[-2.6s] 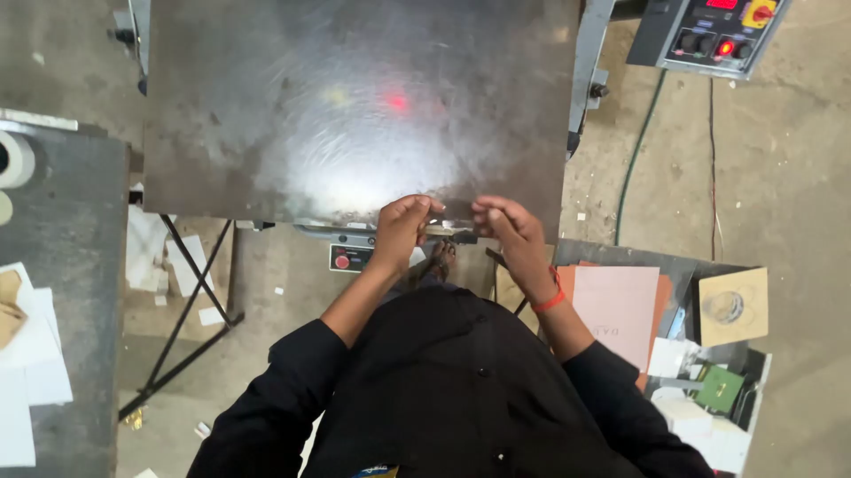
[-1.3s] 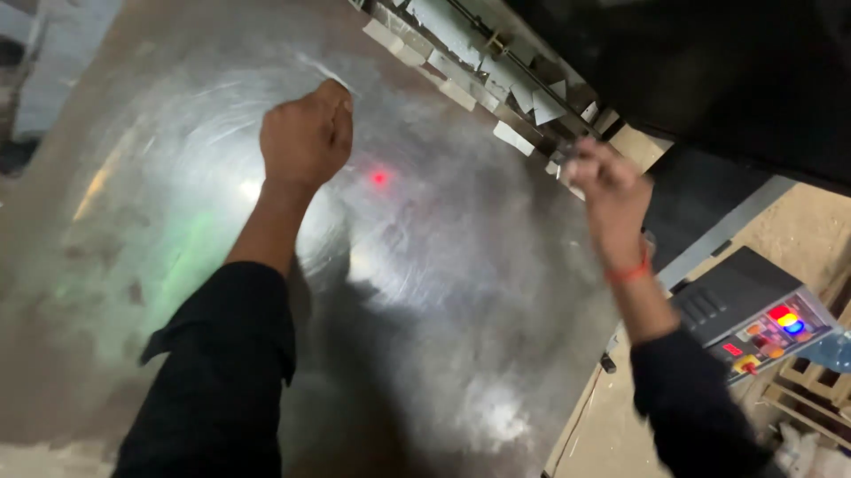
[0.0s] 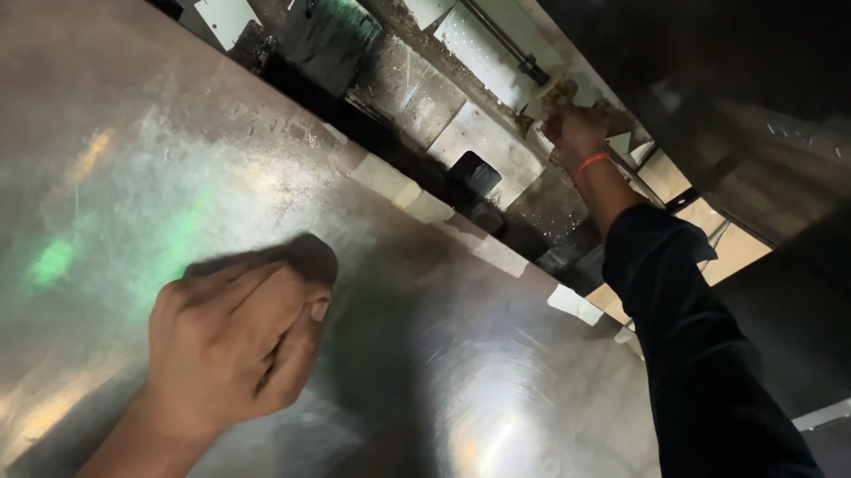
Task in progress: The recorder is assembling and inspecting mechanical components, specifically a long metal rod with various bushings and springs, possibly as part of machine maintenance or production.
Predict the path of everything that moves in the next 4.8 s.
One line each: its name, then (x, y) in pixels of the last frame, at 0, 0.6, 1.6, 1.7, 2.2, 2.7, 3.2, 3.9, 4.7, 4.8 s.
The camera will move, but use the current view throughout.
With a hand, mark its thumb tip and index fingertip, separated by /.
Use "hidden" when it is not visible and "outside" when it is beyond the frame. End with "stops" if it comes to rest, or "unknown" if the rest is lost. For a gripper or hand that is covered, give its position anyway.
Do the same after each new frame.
left hand: (306, 300)/(301, 304) (297, 301)/(291, 308) (294, 304)/(297, 303) (292, 295)/(293, 306) (299, 290)/(306, 299) (309, 288)/(299, 300) (280, 321)/(277, 299) outside outside outside
right hand: (561, 99)/(558, 104) (553, 93)/(577, 89) (552, 93)/(558, 87) (549, 95)/(558, 87) (550, 93)/(569, 80) (532, 123)/(558, 89) outside outside outside outside

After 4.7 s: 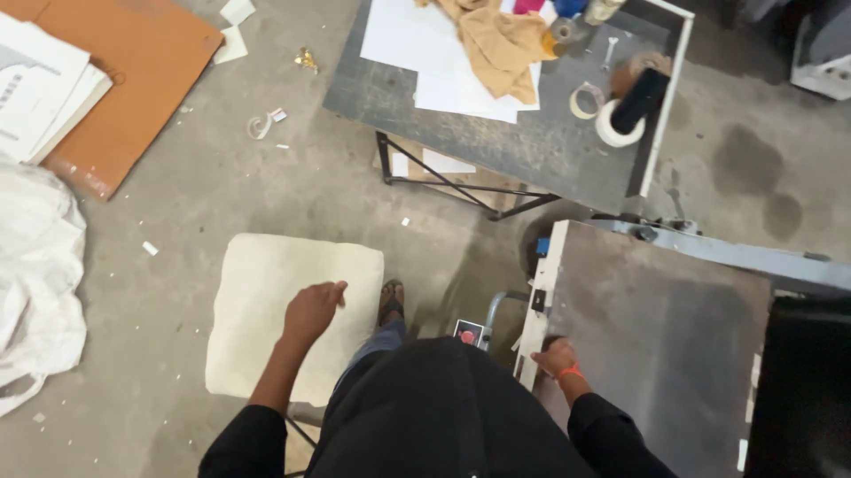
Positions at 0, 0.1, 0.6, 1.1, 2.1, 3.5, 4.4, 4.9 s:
left hand: (345, 287)/(343, 302) (339, 284)/(346, 285) (386, 259)/(371, 269) (305, 193)/(304, 202) (177, 253)/(181, 257) outside outside outside
right hand: (531, 351)/(554, 350) (531, 352)/(548, 358) (540, 324)/(548, 321) (556, 239)/(561, 236) (338, 66)/(360, 75) outside outside (623, 12)/(615, 26)

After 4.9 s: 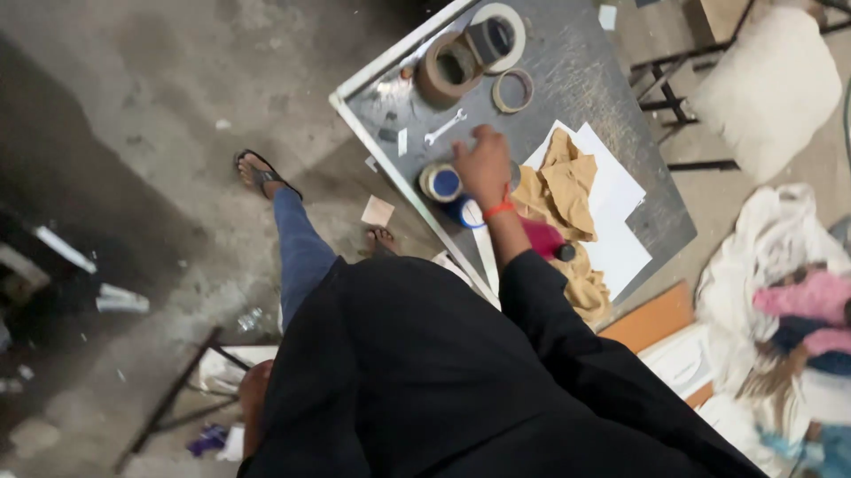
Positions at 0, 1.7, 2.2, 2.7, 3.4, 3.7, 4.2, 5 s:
small silver wrench: (445, 127) outside outside outside outside outside outside outside
left hand: (267, 361)/(274, 358) outside unknown
right hand: (456, 142)/(475, 132) (383, 26)/(385, 24) outside outside outside outside outside outside

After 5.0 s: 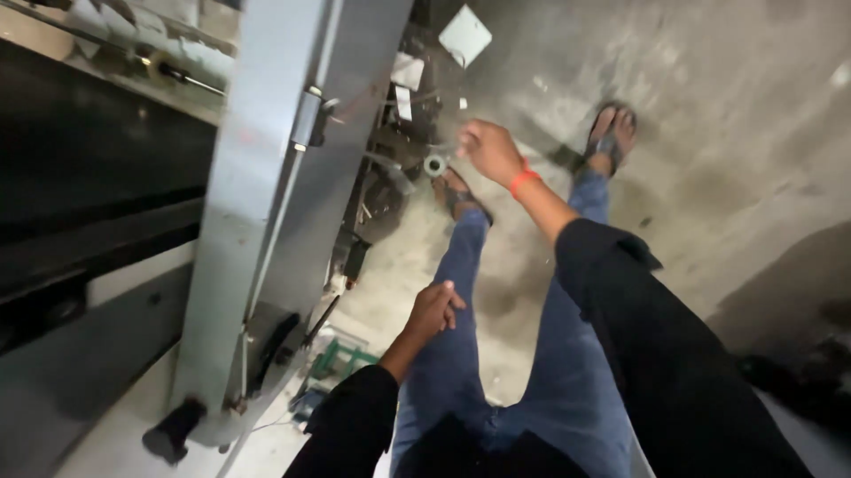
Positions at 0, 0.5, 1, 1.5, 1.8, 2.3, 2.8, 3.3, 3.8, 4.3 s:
small silver wrench: (445, 147) (390, 138) (372, 127) (373, 135) (381, 148) (362, 194) (381, 140) (376, 131) (375, 146) hidden
left hand: (449, 287)/(459, 308) (464, 310)/(456, 316) (477, 303)/(465, 312) (479, 299)/(466, 309) (475, 299)/(463, 310) (468, 323)/(457, 310) (476, 298)/(462, 309) (480, 298)/(468, 308) (480, 298)/(467, 309) (470, 344)/(465, 334)
right hand: (465, 137)/(461, 138) (405, 125)/(402, 126) (382, 122)/(376, 115) (380, 124)/(377, 129) (390, 141)/(387, 145) (374, 203)/(369, 201) (399, 135)/(392, 132) (386, 120)/(380, 124) (393, 140)/(387, 142) (358, 204)/(346, 197)

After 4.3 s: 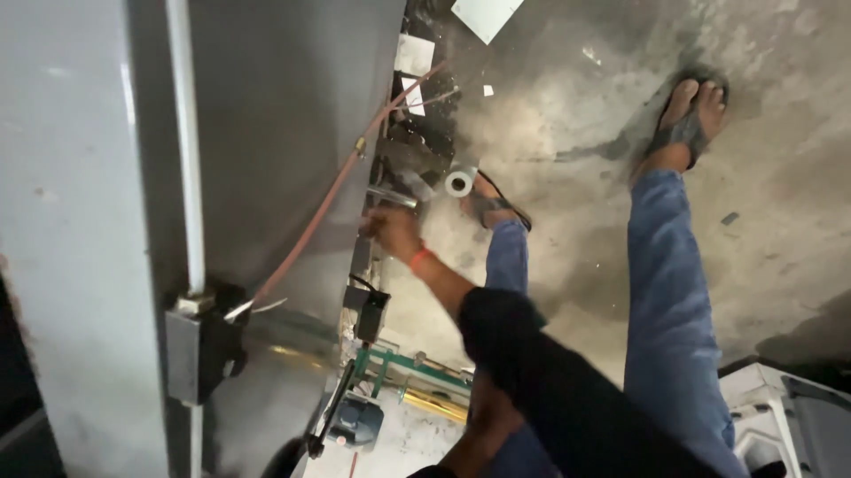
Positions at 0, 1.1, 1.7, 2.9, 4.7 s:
long metal rod with bushings: hidden hidden (39, 101) outside hidden
left hand: (521, 389)/(514, 375) (558, 338)/(540, 346) (548, 371)/(532, 372) (489, 352)/(477, 343) unknown

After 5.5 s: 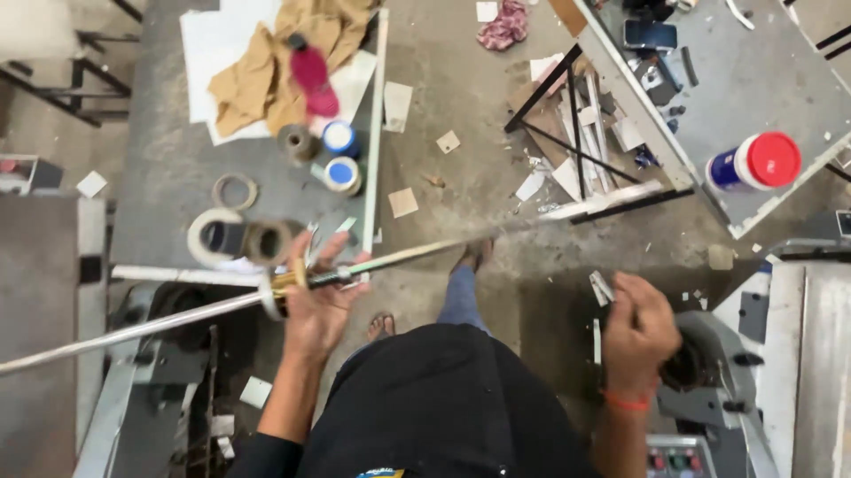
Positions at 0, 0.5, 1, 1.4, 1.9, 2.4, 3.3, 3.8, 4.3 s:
long metal rod with bushings: (303, 281) (393, 39) outside outside outside outside outside outside outside
left hand: (289, 292)/(308, 232) (401, 37)/(367, 21) outside outside outside outside outside outside outside
right hand: (622, 286)/(617, 278) (639, 71)/(633, 65) outside outside outside outside outside outside outside

